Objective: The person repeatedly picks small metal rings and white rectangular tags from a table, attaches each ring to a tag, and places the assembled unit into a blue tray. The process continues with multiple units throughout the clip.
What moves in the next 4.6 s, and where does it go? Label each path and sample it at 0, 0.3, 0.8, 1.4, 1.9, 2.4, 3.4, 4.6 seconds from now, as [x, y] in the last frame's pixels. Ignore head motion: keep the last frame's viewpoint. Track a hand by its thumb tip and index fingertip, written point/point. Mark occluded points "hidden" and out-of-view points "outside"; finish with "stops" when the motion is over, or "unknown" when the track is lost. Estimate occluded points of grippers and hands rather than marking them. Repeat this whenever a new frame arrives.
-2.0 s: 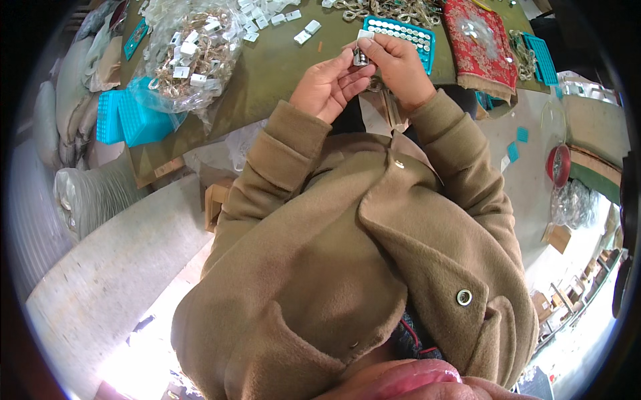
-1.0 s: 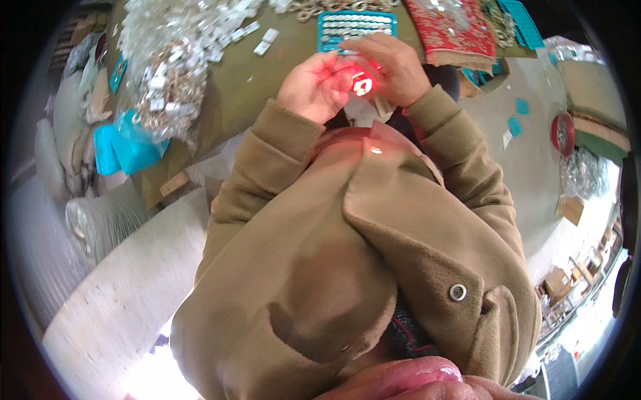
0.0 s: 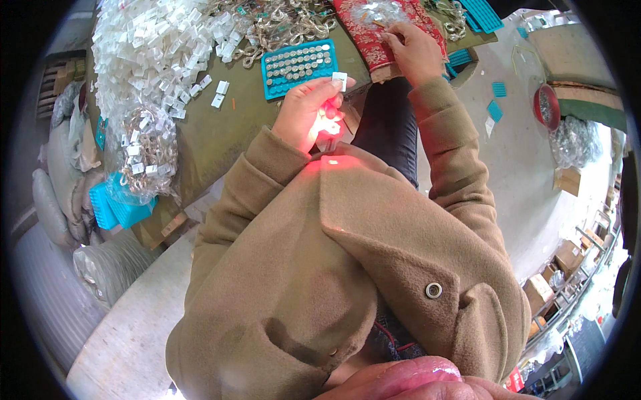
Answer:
white battery case with LED string attached: [340, 81] [335, 80] [313, 78] [303, 87] [296, 80] [283, 79] [227, 129] [235, 120]
white hinged battery case: hidden hidden hidden hidden hidden hidden [206, 88] [220, 90]
left hand: [337, 83]/[353, 83] [327, 79]/[347, 80] [296, 77]/[312, 79] [295, 84]/[306, 92] [283, 77]/[295, 83] [281, 77]/[288, 82] [202, 88]/[205, 84] [235, 90]/[242, 87]
right hand: [386, 35]/[390, 33] [388, 38]/[385, 30] [333, 69]/[328, 59] [316, 80]/[313, 75] [309, 75]/[306, 70] [300, 80]/[290, 73] [267, 10]/[270, 1] [235, 71]/[231, 63]

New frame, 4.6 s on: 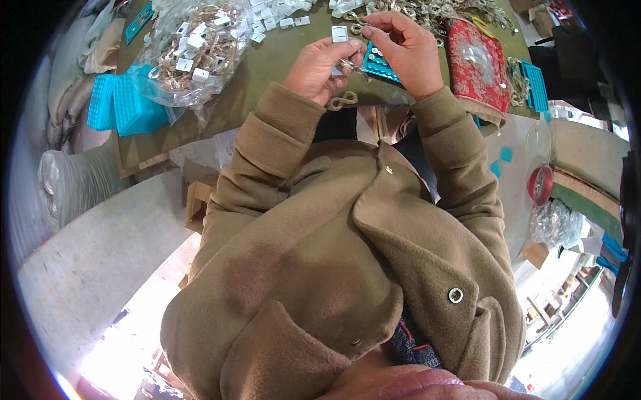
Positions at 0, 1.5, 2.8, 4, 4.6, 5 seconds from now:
white battery case with LED string attached: [337, 70] [350, 67] hidden [336, 91] stops
white hinged battery case: [340, 35] [357, 43] [367, 44] [356, 63] stops
coiled LED wire string: [355, 26] [404, 85] [392, 88] [374, 94] stops
left hand: [358, 44]/[362, 46] [355, 39]/[374, 41] [366, 49]/[368, 49] [352, 70]/[358, 69] stops
right hand: [368, 29]/[365, 20] [396, 53]/[394, 53] [384, 63]/[380, 50] [403, 64]/[403, 62] [389, 62]/[391, 59] [389, 60]/[390, 59]

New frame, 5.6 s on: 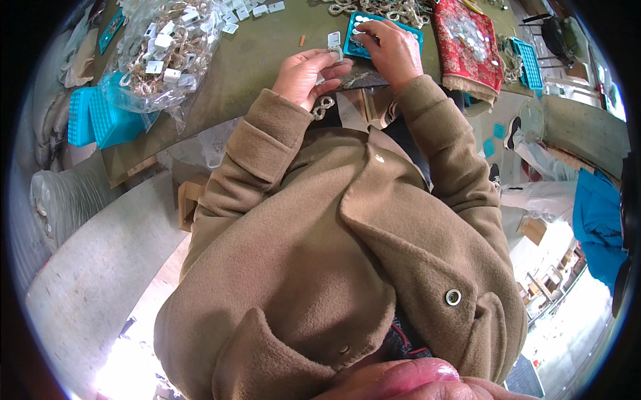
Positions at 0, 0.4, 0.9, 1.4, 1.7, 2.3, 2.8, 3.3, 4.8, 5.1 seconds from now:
white battery case with LED string attached: [319, 79] [321, 74] [321, 100] [320, 94] [326, 90] [317, 97] [318, 75] [321, 76] [349, 81] [363, 83]
white hinged battery case: [335, 47] [336, 41] [341, 36] [338, 32] [338, 30] [329, 41] [335, 36] [340, 35] [377, 49] [382, 50]
coiled LED wire string: [356, 78] [353, 76] [353, 69] [354, 67] [345, 65] [349, 73] [354, 67] [359, 67] [380, 85] [389, 79]
left hand: [330, 51]/[339, 53] [330, 49]/[339, 48] [342, 51]/[343, 41] [338, 47]/[339, 39] [339, 44]/[342, 35] [327, 45]/[332, 49] [330, 49]/[337, 46] [337, 51]/[342, 44] [358, 50]/[365, 49] [367, 40]/[374, 47]
right hand: [363, 37]/[359, 30] [354, 41]/[356, 35] [351, 47]/[353, 37] [351, 47]/[350, 38] [351, 50]/[347, 39] [359, 45]/[360, 40] [358, 46]/[360, 42] [354, 42]/[354, 32] [385, 42]/[361, 38] [395, 55]/[375, 31]

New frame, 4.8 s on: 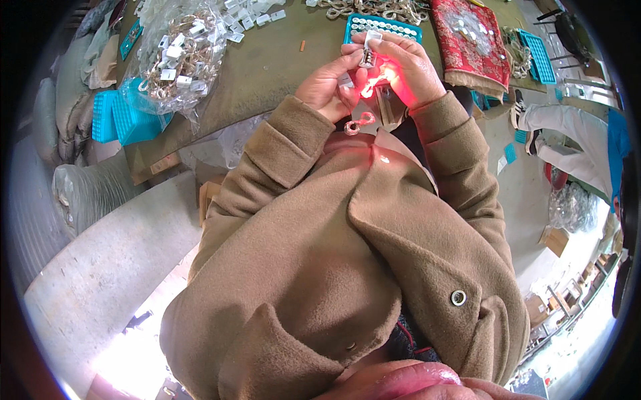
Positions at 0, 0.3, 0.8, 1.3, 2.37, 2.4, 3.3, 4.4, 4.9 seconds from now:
white battery case with LED string attached: [346, 81] [360, 82] [391, 92] [402, 93] [396, 84] [397, 82] [345, 87] hidden hidden
white hinged battery case: [371, 48] [375, 49] [413, 78] [420, 72] [422, 53] [421, 53] [365, 56] [165, 25] hidden
coiled LED wire string: [377, 83] [385, 77] [401, 121] [421, 111] [411, 96] [412, 96] [367, 99] hidden hidden
left hand: [351, 50]/[359, 49] [360, 40]/[368, 46] [403, 62]/[406, 68] [420, 64]/[425, 75] [410, 45]/[421, 57] [410, 44]/[421, 56] [351, 47]/[366, 56] [165, 21]/[167, 13] [308, 33]/[318, 27]
right hand: [377, 41]/[354, 39] [386, 52]/[366, 31] [418, 86]/[416, 60] [462, 46]/[459, 40] [442, 55]/[439, 52] [436, 56]/[434, 52] [380, 57]/[378, 54] outside [384, 0]/outside

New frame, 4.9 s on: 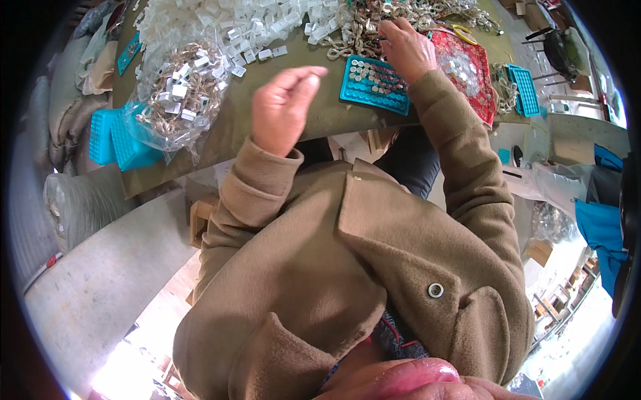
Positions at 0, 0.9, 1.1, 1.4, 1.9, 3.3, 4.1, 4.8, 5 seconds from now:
coiled LED wire string with green circuit board: hidden [319, 54] [320, 54] [309, 61] [313, 68] [301, 76] [333, 91] [361, 113] [362, 108]
looped LED wire bundle: hidden [296, 48] [298, 50] [285, 60] [265, 79] stops
left hand: [312, 81]/[321, 74] [306, 89]/[315, 83] [307, 92]/[316, 89] [294, 85]/[302, 82] [304, 82]/[306, 81] [305, 80]/[308, 87] [334, 96]/[332, 96] [334, 103]/[338, 92] [265, 78]/[261, 68]
right hand: [382, 41]/[382, 32] [332, 46]/[329, 37] [338, 51]/[334, 45] [330, 56]/[325, 49] [337, 72]/[332, 66] [323, 94]/[318, 80] [343, 87]/[346, 74] [382, 87]/[386, 85] [380, 93]/[384, 91]

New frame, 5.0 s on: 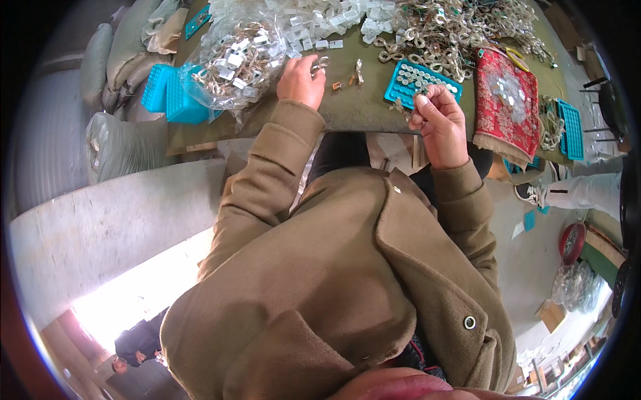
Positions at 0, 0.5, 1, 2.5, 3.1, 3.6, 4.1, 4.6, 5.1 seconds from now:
coiled LED wire string with green circuit board: [402, 109] [401, 111] [386, 111] [382, 104] [397, 132] [420, 142] stops
looped LED wire bundle: [319, 66] [365, 70] stops
white hinged battery case: hidden hidden [347, 64] [345, 77] [382, 95] [406, 119] [413, 110] [418, 103] [420, 110]
left hand: [319, 67]/[317, 57] [324, 44]/[324, 35] [338, 75]/[344, 65] [338, 81]/[351, 82] [374, 98]/[386, 99] [404, 127]/[410, 125] [406, 117]/[414, 117] [412, 111]/[418, 111] [413, 121]/[419, 115]
right hand: [422, 97]/[426, 96] [413, 107]/[417, 105] [383, 86]/[385, 90] [384, 96]/[388, 90] [415, 120]/[417, 112] [451, 100]/[455, 97] [448, 99]/[445, 89] [442, 105]/[447, 98] [424, 122]/[427, 115]

